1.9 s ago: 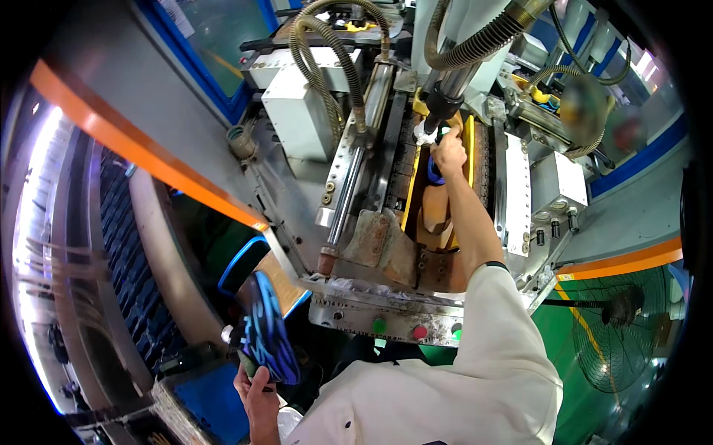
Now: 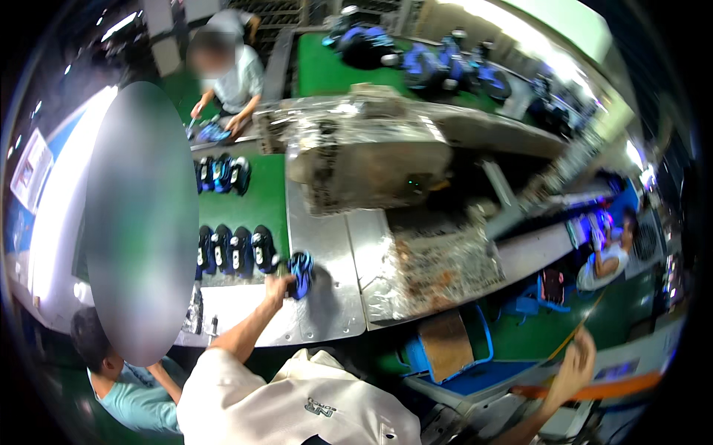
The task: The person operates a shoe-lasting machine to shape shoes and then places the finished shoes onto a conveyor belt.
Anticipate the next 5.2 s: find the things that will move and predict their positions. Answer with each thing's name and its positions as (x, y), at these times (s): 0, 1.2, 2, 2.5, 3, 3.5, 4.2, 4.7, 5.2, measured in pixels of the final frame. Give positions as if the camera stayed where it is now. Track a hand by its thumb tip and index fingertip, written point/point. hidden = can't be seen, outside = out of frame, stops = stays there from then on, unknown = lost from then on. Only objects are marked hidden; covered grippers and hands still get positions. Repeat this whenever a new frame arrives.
black and blue sneaker: (296, 275) hidden hidden hidden hidden (249, 250) stops
black and blue sneaker: hidden (540, 259) outside outside outside outside hidden hidden hidden
black and blue sneaker: hidden hidden outside outside (502, 438) (371, 387) (271, 239) (270, 247) hidden
black and blue sneaker: hidden hidden hidden hidden hidden hidden hidden (395, 34) (497, 341)
left hand: (293, 278)/(290, 279) (427, 299)/(454, 320) outside outside (476, 437)/(477, 418) (352, 386)/(347, 383) (279, 261)/(260, 252) (280, 263)/(262, 250) (445, 326)/(459, 348)
right hand: (574, 350)/(583, 337) (596, 232)/(597, 223) outside outside outside (436, 435)/(441, 432) (453, 97)/(441, 72) (385, 24)/(397, 12) (533, 325)/(531, 320)

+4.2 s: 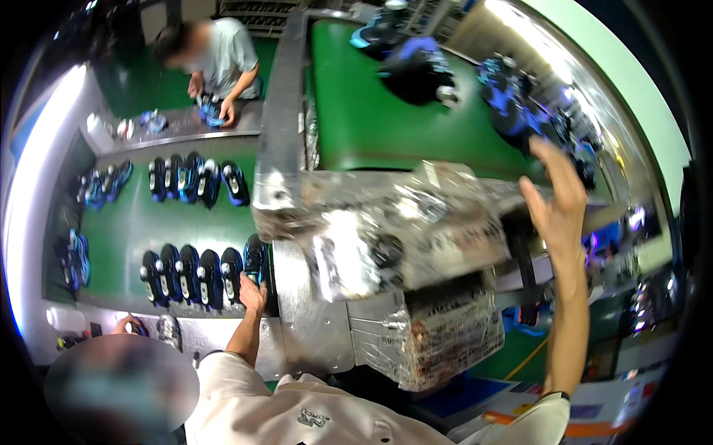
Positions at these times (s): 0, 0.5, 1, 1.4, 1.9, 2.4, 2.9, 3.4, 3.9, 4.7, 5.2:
black and blue sneaker: hidden (484, 69) (492, 425) outside outside hidden outside outside hidden hidden hidden
black and blue sneaker: hidden hidden hidden hidden outside outside outside outside (291, 329) (267, 272) (267, 272)
black and blue sneaker: hidden hidden hidden hidden hidden hidden hidden hidden (389, 32) (404, 41) (533, 169)
left hand: (262, 285)/(241, 272) (264, 289)/(244, 273) (448, 407)/(453, 417) outside outside outside outside outside (286, 325)/(281, 321) (265, 316)/(255, 303) (345, 362)/(353, 355)
right hand: (532, 187)/(534, 155) (482, 54)/(502, 41) (520, 399)/(520, 392) outside outside unknown

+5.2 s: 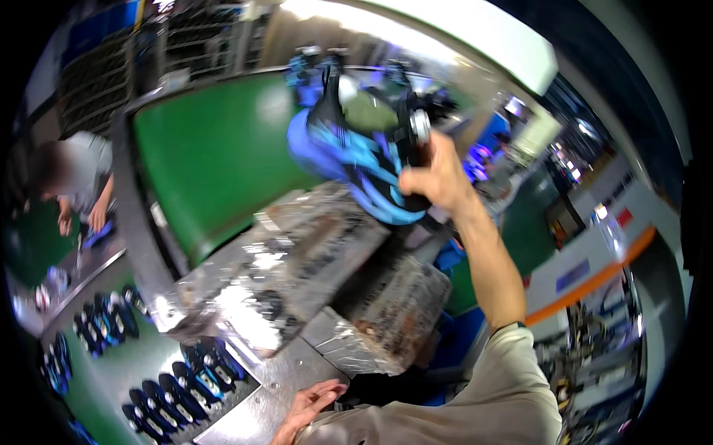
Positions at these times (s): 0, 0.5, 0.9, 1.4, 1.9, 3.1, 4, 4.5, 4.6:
black and blue sneaker: (359, 150) (490, 396) (510, 435) outside (538, 428) hidden hidden hidden hidden
black and blue sneaker: hidden hidden outside (539, 433) (562, 413) (295, 404) (143, 296) hidden hidden
black and blue sneaker: hidden hidden hidden hidden hidden hidden (219, 123) (530, 303) (499, 327)
left hand: (333, 394)/(335, 383) (477, 388)/(484, 394) (511, 439)/(516, 421) (526, 441)/(527, 426) (536, 415)/(529, 412) (274, 402)/(268, 398) (196, 335)/(175, 325) (433, 393)/(414, 334) (467, 385)/(455, 338)
right hand: (399, 180)/(385, 139) (507, 399)/(517, 379) (502, 444)/(510, 439) outside (545, 428)/(543, 434) (508, 317)/(509, 315) (230, 100)/(236, 85) (474, 328)/(542, 265) (487, 352)/(541, 304)

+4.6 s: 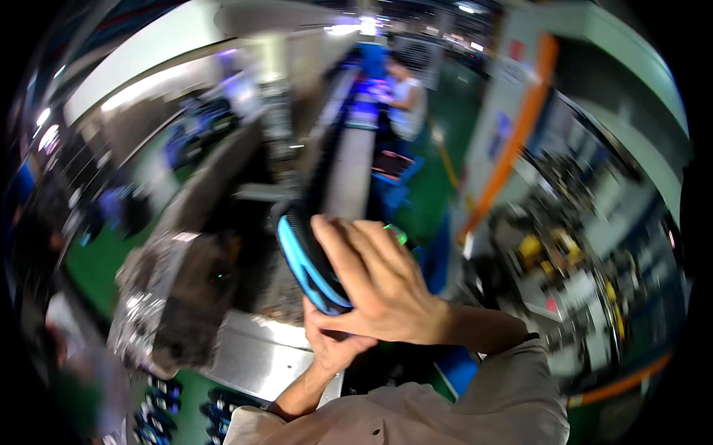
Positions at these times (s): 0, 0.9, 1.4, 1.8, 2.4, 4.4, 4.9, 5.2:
black and blue sneaker: hidden (594, 313) (573, 297) (575, 285) (472, 352) hidden hidden hidden
black and blue sneaker: (317, 267) (570, 369) (598, 369) (568, 297) (575, 288) hidden hidden hidden
black and blue sneaker: hidden hidden hidden hidden hidden (402, 260) (541, 316) (584, 348)
left hand: (373, 335)/(335, 289) (567, 343)/(561, 336) (566, 305)/(559, 296) (547, 302)/(535, 299) (445, 370)/(437, 371) (361, 278)/(388, 260) (528, 324)/(527, 310) (573, 326)/(566, 320)
right hand: (329, 300)/(334, 218) (568, 383)/(574, 378) (605, 369)/(607, 374) (573, 293)/(578, 297) (496, 327)/(494, 322) (402, 199)/(391, 197) (526, 335)/(543, 323) (574, 363)/(586, 363)

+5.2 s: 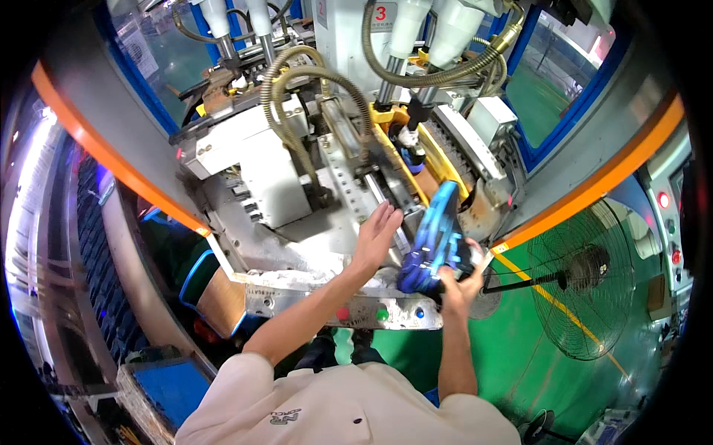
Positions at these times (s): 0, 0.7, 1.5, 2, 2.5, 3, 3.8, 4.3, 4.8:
black and blue sneaker: (409, 151) (377, 148) (235, 314) (235, 314) (237, 362) outside outside outside outside
black and blue sneaker: (437, 245) (438, 137) (371, 131) (371, 131) (371, 131) hidden hidden hidden hidden
left hand: (397, 214)/(386, 202) (375, 179)/(373, 181) (232, 353)/(229, 351) (236, 351)/(235, 349) (251, 391)/(250, 386) outside outside outside (143, 440)/(136, 416)
right hand: (440, 269)/(468, 243) (446, 135)/(457, 131) (319, 292)/(310, 281) (386, 27)/(414, 17) (366, 24)/(386, 31) (311, 76)/(318, 71) unknown

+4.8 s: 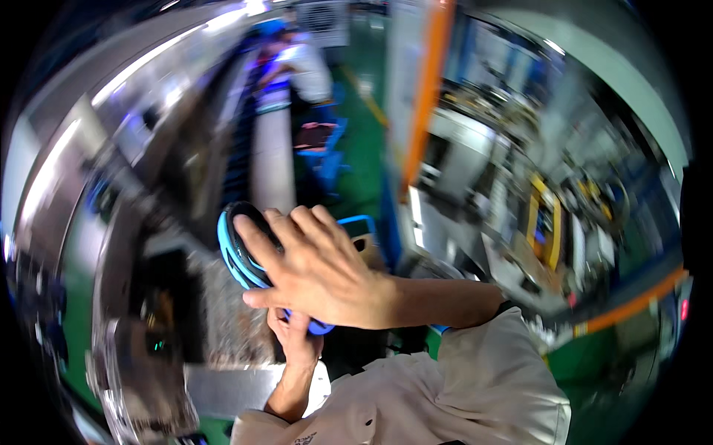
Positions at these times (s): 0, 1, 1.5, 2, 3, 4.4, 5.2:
black and blue sneaker: hidden (530, 213) (489, 242) (398, 325) (244, 419) hidden hidden
black and blue sneaker: (265, 265) (591, 286) (531, 221) (536, 207) hidden hidden hidden
black and blue sneaker: hidden hidden hidden hidden hidden (354, 314) (567, 311)
left hand: (300, 309)/(293, 283) (531, 223)/(522, 212) (483, 249)/(473, 244) (398, 344)/(395, 345) (257, 420)/(257, 428) (338, 328)/(360, 307) (549, 252)/(534, 241)
right hand: (271, 295)/(251, 219) (596, 287)/(603, 287) (534, 212)/(543, 212) (474, 266)/(469, 260) (83, 361)/(76, 358) (381, 308)/(363, 290) (568, 321)/(572, 319)

